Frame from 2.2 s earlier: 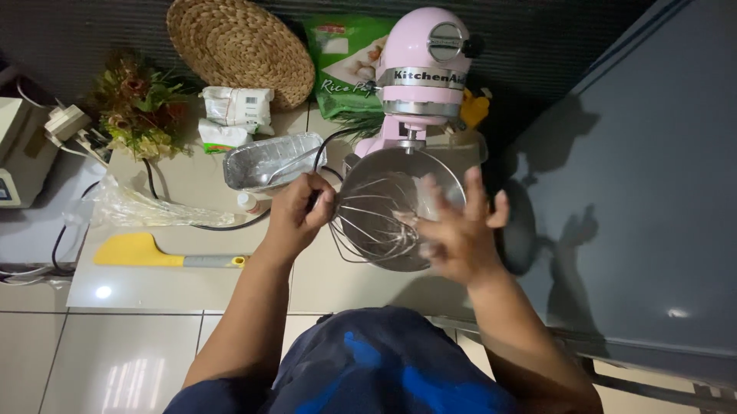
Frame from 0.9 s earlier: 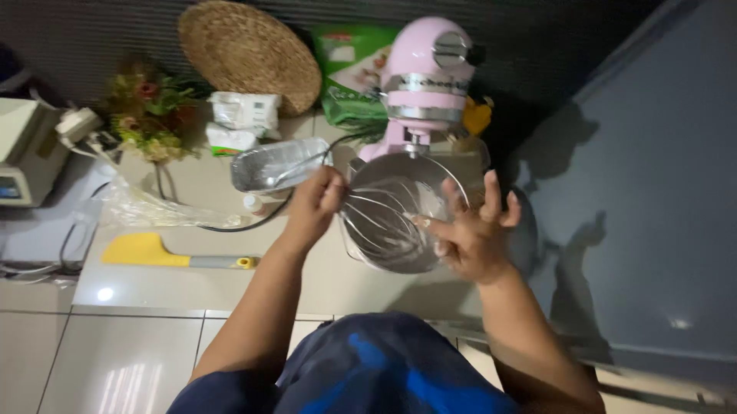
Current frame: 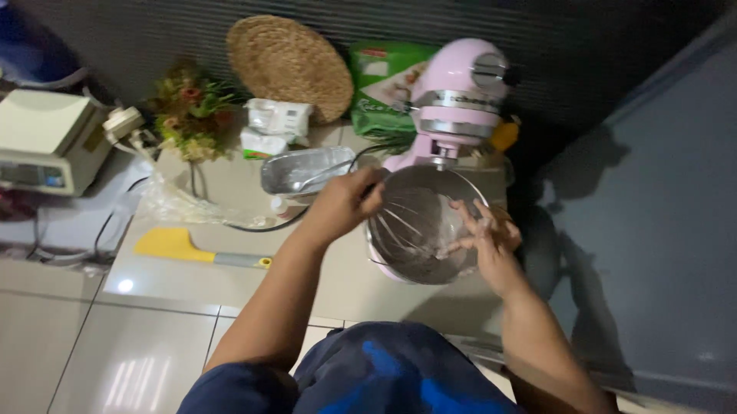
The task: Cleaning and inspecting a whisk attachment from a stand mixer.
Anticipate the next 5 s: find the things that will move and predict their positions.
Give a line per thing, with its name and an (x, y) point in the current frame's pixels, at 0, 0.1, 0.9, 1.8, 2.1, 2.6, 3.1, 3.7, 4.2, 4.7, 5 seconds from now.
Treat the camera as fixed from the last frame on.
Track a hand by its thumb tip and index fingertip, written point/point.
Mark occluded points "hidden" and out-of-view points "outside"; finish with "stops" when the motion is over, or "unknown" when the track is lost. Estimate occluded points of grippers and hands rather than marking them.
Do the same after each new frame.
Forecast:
wire whisk attachment: (400, 223) (393, 227) (389, 206) (390, 209) (386, 210) (381, 208) (378, 209) (392, 211) (389, 210) (374, 198) (386, 205)
left hand: (382, 190)/(382, 180) (371, 186)/(367, 181) (341, 174)/(346, 184) (343, 184)/(347, 195) (338, 184)/(343, 192) (330, 181)/(336, 190) (328, 181)/(334, 190) (340, 185)/(346, 195) (332, 189)/(338, 196) (331, 191)/(342, 196) (338, 189)/(344, 195)
right hand: (487, 221)/(464, 208) (498, 222)/(448, 246) (441, 273)/(432, 243) (462, 242)/(433, 225) (481, 249)/(459, 212) (520, 259)/(465, 259) (523, 296)/(480, 262) (486, 254)/(458, 216) (509, 240)/(450, 211) (460, 297)/(451, 276) (475, 264)/(453, 223)

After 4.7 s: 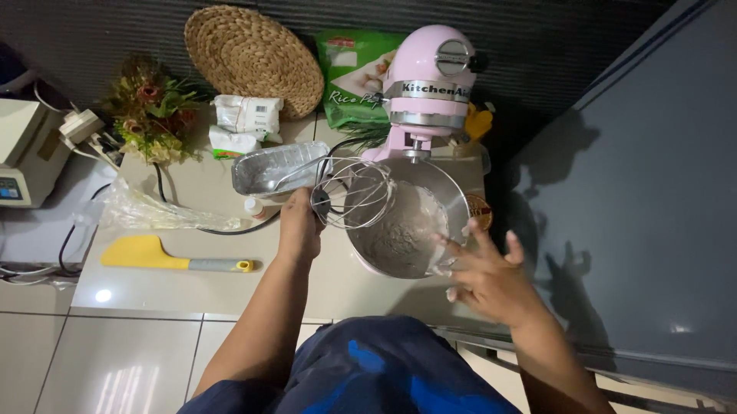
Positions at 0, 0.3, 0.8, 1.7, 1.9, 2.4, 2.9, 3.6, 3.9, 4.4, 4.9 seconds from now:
wire whisk attachment: (352, 193) (365, 199) (376, 207) (383, 208) (388, 216) (381, 214) (371, 208) (388, 217) (388, 217) (388, 221) (376, 199)
left hand: (308, 188)/(319, 193) (315, 186)/(321, 191) (328, 191)/(333, 202) (339, 172)/(334, 177) (356, 176)/(350, 181) (354, 181)/(347, 178) (329, 177)/(330, 178) (351, 163)/(356, 174) (350, 166)/(354, 177) (359, 168)/(360, 181) (324, 154)/(329, 169)
right hand: (442, 288)/(434, 267) (455, 255)/(432, 214) (426, 242)/(429, 205) (474, 249)/(449, 216) (433, 243)/(439, 219) (468, 228)/(437, 231) (470, 272)/(463, 275) (477, 225)/(441, 246) (505, 218)/(449, 221) (463, 255)/(415, 236) (421, 275)/(410, 263)

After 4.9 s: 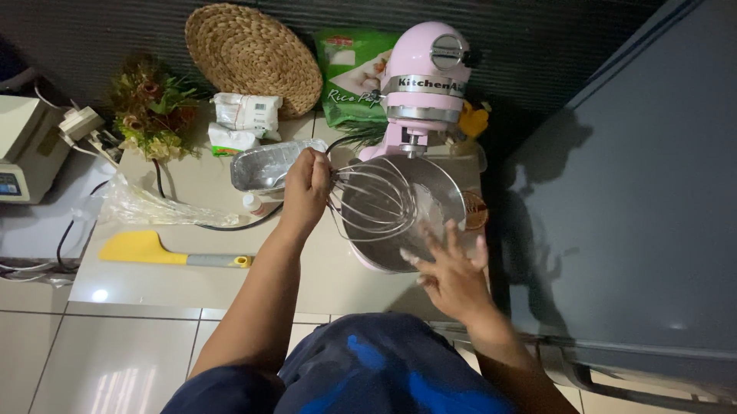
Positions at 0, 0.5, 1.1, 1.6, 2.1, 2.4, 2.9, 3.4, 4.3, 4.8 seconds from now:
wire whisk attachment: (372, 198) (366, 192) (371, 194) (376, 195) (355, 190) (358, 187) (375, 201) (372, 209) (380, 226) (374, 230)
left hand: (320, 154)/(325, 169) (320, 174)/(334, 180) (324, 177)/(335, 186) (328, 182)/(336, 187) (308, 172)/(314, 178) (309, 171)/(319, 180) (312, 179)/(322, 186) (310, 182)/(316, 191) (347, 179)/(351, 190) (344, 189)/(345, 192)
right hand: (417, 274)/(406, 262) (479, 245)/(451, 229) (460, 229)/(442, 202) (389, 239)/(392, 192) (452, 252)/(476, 225) (480, 242)/(467, 228) (461, 238)/(424, 195) (515, 220)/(451, 205) (443, 212)/(421, 240) (438, 206)/(413, 189)

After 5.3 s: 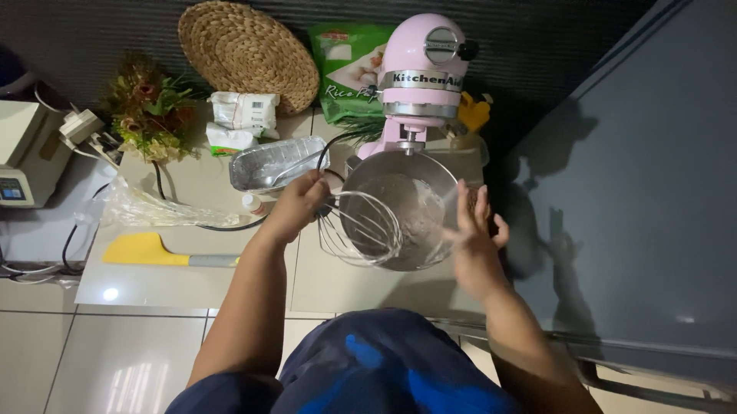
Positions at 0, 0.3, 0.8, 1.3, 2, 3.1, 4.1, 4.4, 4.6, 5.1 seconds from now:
wire whisk attachment: (358, 227) (346, 207) (371, 207) (382, 204) (385, 196) (377, 201) (385, 207) (385, 216) (384, 225) (380, 230)
left hand: (325, 181)/(333, 185) (305, 181)/(314, 185) (323, 187)/(330, 198) (336, 190)/(342, 199) (343, 188)/(359, 193) (327, 189)/(332, 197) (324, 181)/(332, 191) (330, 178)/(333, 190) (337, 183)/(340, 198) (342, 188)/(344, 202)
right hand: (452, 233)/(431, 230) (441, 283)/(437, 283) (445, 249)/(430, 230) (428, 239)/(414, 211) (439, 240)/(420, 197) (427, 220)/(432, 207) (493, 242)/(447, 227) (495, 237)/(436, 212) (455, 241)/(426, 214) (470, 202)/(422, 194)

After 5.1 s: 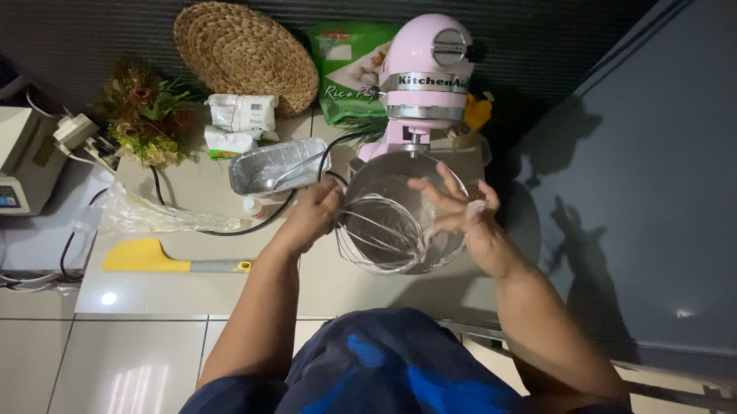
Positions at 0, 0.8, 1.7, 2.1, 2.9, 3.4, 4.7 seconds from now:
wire whisk attachment: (379, 231) (351, 220) (347, 218) (349, 219) (343, 215) (333, 211) (384, 214)
left hand: (339, 189)/(342, 203) (307, 182)/(311, 194) (305, 179)/(311, 187) (306, 181)/(310, 192) (296, 177)/(302, 188) (283, 180)/(291, 190) (377, 226)/(356, 216)
right hand: (469, 203)/(420, 195) (477, 276)/(466, 274) (531, 260)/(460, 242) (486, 264)/(440, 259) (435, 263)/(404, 260) (431, 268)/(434, 208) (420, 278)/(443, 167)

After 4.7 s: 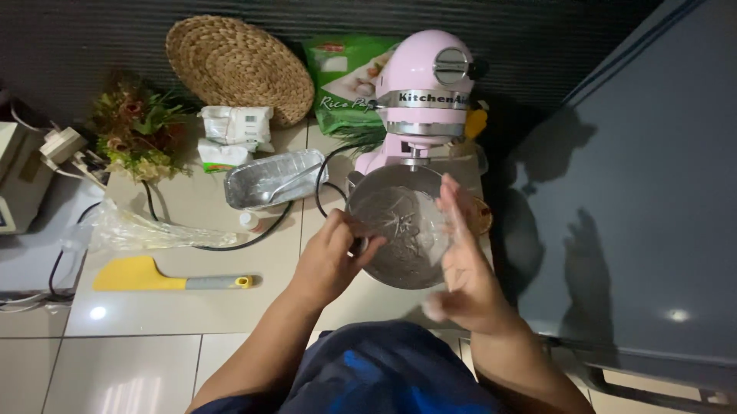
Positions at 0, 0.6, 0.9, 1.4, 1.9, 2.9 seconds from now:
wire whisk attachment: (386, 230) (397, 231) (389, 230) (384, 241) (384, 240) (412, 228)
foil loaf tray with a spoon: (275, 179) (275, 179) (275, 179) (275, 179) (275, 179) (235, 172)
left hand: (379, 242)/(358, 233) (384, 250)/(366, 240) (373, 247)/(356, 236) (366, 265)/(362, 254) (295, 220)/(284, 184) (188, 199)/(191, 211)
right hand: (427, 304)/(449, 188) outside (678, 355)/(725, 286) (391, 266)/(389, 216) (400, 253)/(400, 211) (425, 244)/(445, 204)

